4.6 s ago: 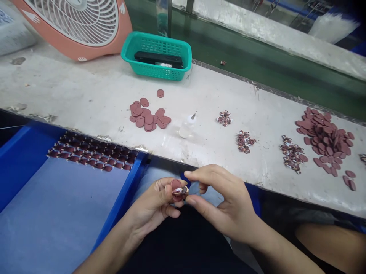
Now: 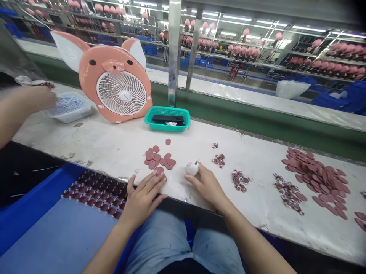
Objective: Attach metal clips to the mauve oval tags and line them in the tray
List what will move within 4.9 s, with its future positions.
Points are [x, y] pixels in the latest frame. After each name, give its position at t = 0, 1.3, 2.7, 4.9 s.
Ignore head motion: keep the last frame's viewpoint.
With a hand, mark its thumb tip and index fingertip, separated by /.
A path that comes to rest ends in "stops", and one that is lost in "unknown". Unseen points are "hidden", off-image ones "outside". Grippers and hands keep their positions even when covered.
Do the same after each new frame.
clear plastic glue bottle: [191, 170] [212, 214] [237, 247] [200, 176]
mauve oval tag: hidden [185, 235] [185, 223] [168, 207]
left hand: [164, 190]/[168, 178] [186, 224]/[191, 229] [184, 219]/[191, 213] [173, 198]/[171, 197]
right hand: [187, 174]/[187, 168] [210, 229]/[212, 203] [228, 252]/[222, 226] [225, 183]/[223, 170]

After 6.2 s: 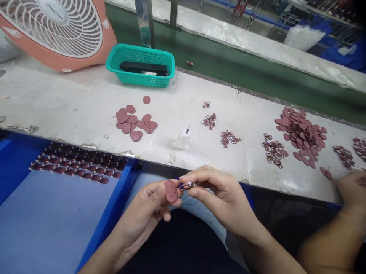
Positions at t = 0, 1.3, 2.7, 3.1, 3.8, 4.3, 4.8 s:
mauve oval tag: [171, 191] [164, 192] [149, 204] [149, 210] [144, 204] [140, 203] [122, 177]
metal clip: [186, 185] [174, 188] [169, 215] [168, 232] [162, 201] [161, 198] [135, 184]
left hand: [169, 181]/[174, 199] [170, 181]/[175, 195] [170, 197]/[176, 211] [169, 206]/[174, 222] [157, 190]/[166, 198] [152, 187]/[164, 196] [138, 186]/[137, 187]
right hand: [187, 192]/[182, 183] [179, 194]/[173, 193] [179, 215]/[164, 217] [178, 228]/[161, 227] [166, 214]/[159, 191] [165, 203]/[156, 195] [145, 186]/[137, 181]

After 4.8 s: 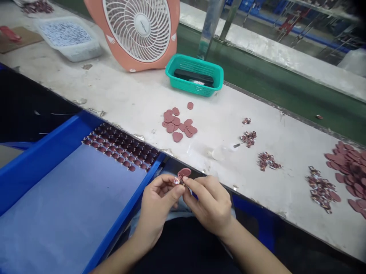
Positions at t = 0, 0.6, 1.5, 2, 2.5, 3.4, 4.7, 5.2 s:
clear plastic glue bottle: [223, 151] [223, 151] [223, 151] [223, 151] [223, 151] [231, 167] hidden [285, 239]
mauve oval tag: [184, 174] [132, 171] [139, 171] stops
metal clip: [178, 181] [126, 174] hidden hidden hidden hidden hidden hidden
mauve oval tag: hidden hidden hidden hidden hidden [188, 167] [200, 193] [202, 195]
left hand: [183, 184]/[177, 184] [134, 172]/[132, 173] [190, 247]/[178, 255] [204, 219]/[210, 220] [197, 187]/[191, 182] [183, 162]/[187, 167] [198, 193]/[200, 179] [204, 196]/[205, 184]
right hand: [186, 186]/[183, 179] [187, 194]/[183, 191] [198, 185]/[166, 198] [202, 191]/[182, 233] [229, 183]/[207, 190] [218, 170]/[219, 160] unknown

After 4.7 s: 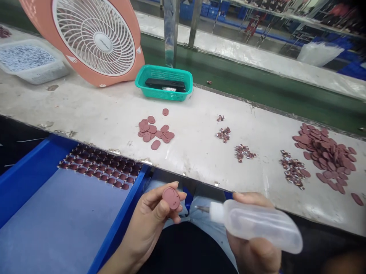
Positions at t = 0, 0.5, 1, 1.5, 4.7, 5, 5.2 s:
clear plastic glue bottle: hidden [238, 229] [243, 231] [243, 227] [189, 124] stops
mauve oval tag: [171, 199] [173, 201] [172, 201] [173, 202] hidden hidden [179, 193]
metal clip: hidden hidden hidden hidden [249, 157] [247, 157] [232, 171]

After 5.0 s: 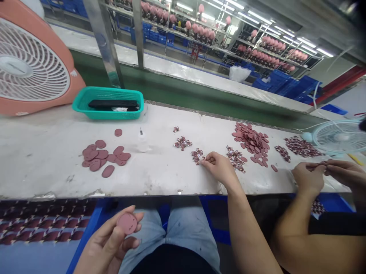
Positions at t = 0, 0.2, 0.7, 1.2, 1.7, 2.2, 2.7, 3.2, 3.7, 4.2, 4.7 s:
mauve oval tag: hidden [133, 222] [131, 233] [131, 234] [128, 236] [128, 235] [122, 240] [115, 252] [109, 255] [107, 219] [54, 248]
metal clip: [202, 161] [185, 179] [138, 223] [136, 232] [134, 239] [132, 240] [125, 245] [120, 253] [115, 256] [100, 236] [36, 265]
right hand: [201, 161]/[205, 162] [183, 180]/[182, 178] [139, 235]/[134, 228] [136, 240]/[133, 237] [135, 244]/[131, 244] [132, 244]/[130, 242] [127, 250]/[124, 248] outside/[110, 249] [120, 264]/[105, 254] [114, 236]/[103, 231] outside

